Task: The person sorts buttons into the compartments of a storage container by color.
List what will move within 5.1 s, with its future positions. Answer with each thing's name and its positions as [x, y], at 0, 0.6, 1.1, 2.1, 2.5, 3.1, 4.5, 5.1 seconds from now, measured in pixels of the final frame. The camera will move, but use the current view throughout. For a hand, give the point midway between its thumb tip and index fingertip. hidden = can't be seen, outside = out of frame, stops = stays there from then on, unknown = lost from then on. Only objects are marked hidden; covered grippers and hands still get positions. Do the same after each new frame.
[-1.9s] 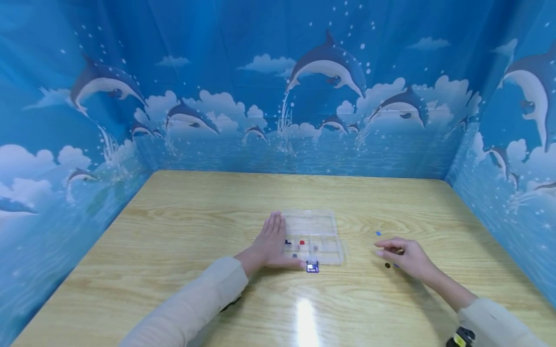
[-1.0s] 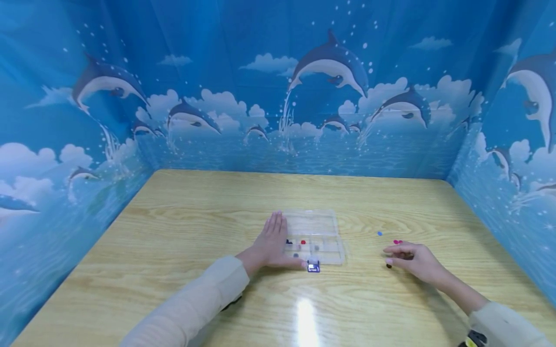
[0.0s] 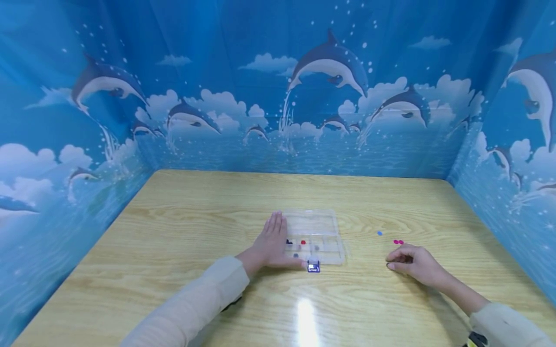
dark brown button: [388, 265] [387, 264] [386, 261] [386, 258] [386, 256] [381, 252] [361, 244] [353, 239]
right hand: [387, 263] [387, 264] [387, 262] [389, 258] [390, 257] [383, 252] [365, 244] [356, 239]

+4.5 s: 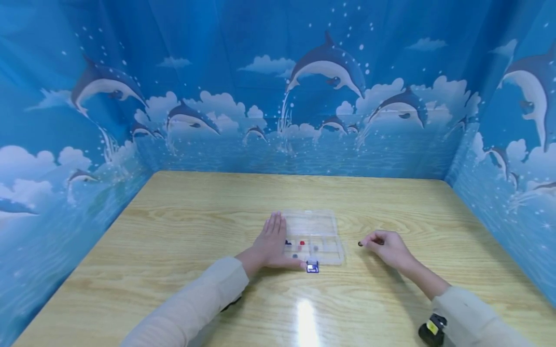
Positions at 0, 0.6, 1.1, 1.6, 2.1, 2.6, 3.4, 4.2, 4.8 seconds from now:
dark brown button: [360, 244] [352, 239] [344, 235] [335, 233] [329, 231] [323, 232] [320, 235] [318, 242] [318, 242]
right hand: [363, 244] [355, 239] [347, 235] [339, 233] [332, 232] [327, 232] [324, 235] [324, 235] [332, 233]

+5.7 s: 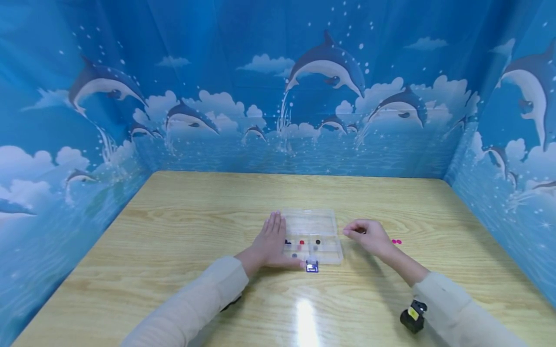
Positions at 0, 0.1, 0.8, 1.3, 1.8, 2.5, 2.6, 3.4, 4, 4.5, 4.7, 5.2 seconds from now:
right hand: [343, 232] [345, 232] [358, 239] [369, 242] [380, 246] [390, 254] [391, 256] [394, 260] [395, 263] stops

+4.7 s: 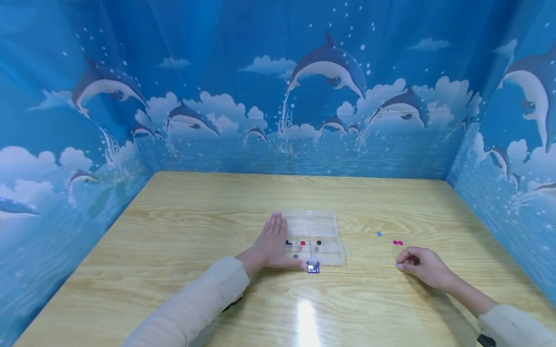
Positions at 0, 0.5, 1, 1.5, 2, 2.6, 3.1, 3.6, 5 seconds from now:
blue button: [398, 265] [397, 264] [396, 263] [391, 259] [386, 255] [377, 249] [369, 246] [360, 242] [338, 238]
right hand: [397, 267] [398, 265] [398, 263] [395, 259] [388, 256] [379, 250] [373, 247] [362, 242] [340, 238]

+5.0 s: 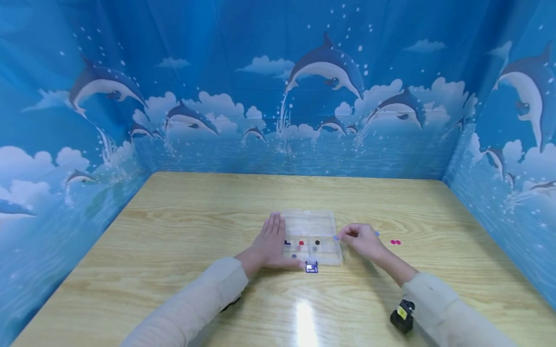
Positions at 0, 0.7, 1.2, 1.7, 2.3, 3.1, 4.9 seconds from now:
blue button: [336, 237] [332, 239] [329, 247] stops
right hand: [338, 238] [334, 239] [335, 237] [340, 232] [349, 225] [362, 220] [376, 224]

